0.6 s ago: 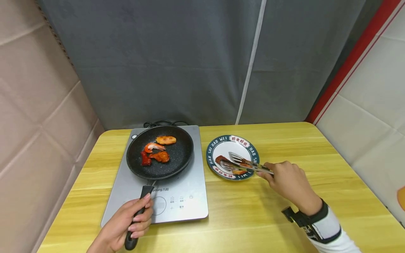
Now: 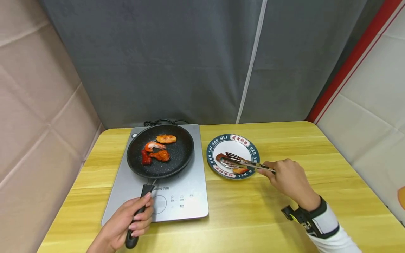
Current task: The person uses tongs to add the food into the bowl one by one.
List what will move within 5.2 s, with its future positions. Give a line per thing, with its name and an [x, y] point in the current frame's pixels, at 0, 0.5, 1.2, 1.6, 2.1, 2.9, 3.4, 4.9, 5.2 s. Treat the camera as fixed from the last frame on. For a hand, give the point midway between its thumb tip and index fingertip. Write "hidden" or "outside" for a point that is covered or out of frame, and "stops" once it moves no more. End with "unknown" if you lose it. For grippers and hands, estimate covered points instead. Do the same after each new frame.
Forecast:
metal tongs: [248, 164] [250, 160] [235, 146] [211, 144] [195, 146] [194, 147] [208, 139] [264, 164] [263, 164]
dark brown slab of meat: [225, 160] [225, 157] [207, 142] [182, 141] [175, 146] stops
right hand: [261, 169] [263, 166] [251, 152] [225, 150] [210, 153] [205, 152] [221, 147] [279, 165] [277, 165]

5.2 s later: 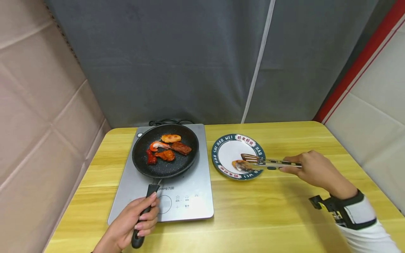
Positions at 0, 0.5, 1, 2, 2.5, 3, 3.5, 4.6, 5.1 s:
metal tongs: [269, 164] [269, 164] [268, 163] [238, 148] [208, 150] [200, 152] [197, 152] [193, 153] [200, 140]
orange chicken wing: [241, 165] [240, 161] [235, 157] [198, 146] [171, 157] [168, 164] [168, 167] stops
right hand: [284, 166] [286, 167] [285, 166] [258, 150] [226, 147] [214, 148] [211, 147] [207, 149] [218, 139]

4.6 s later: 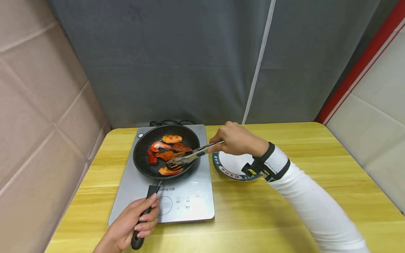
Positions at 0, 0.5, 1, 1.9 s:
metal tongs: [195, 154] [202, 140] [257, 152] hidden
right hand: [208, 149] [220, 140] [273, 162] unknown

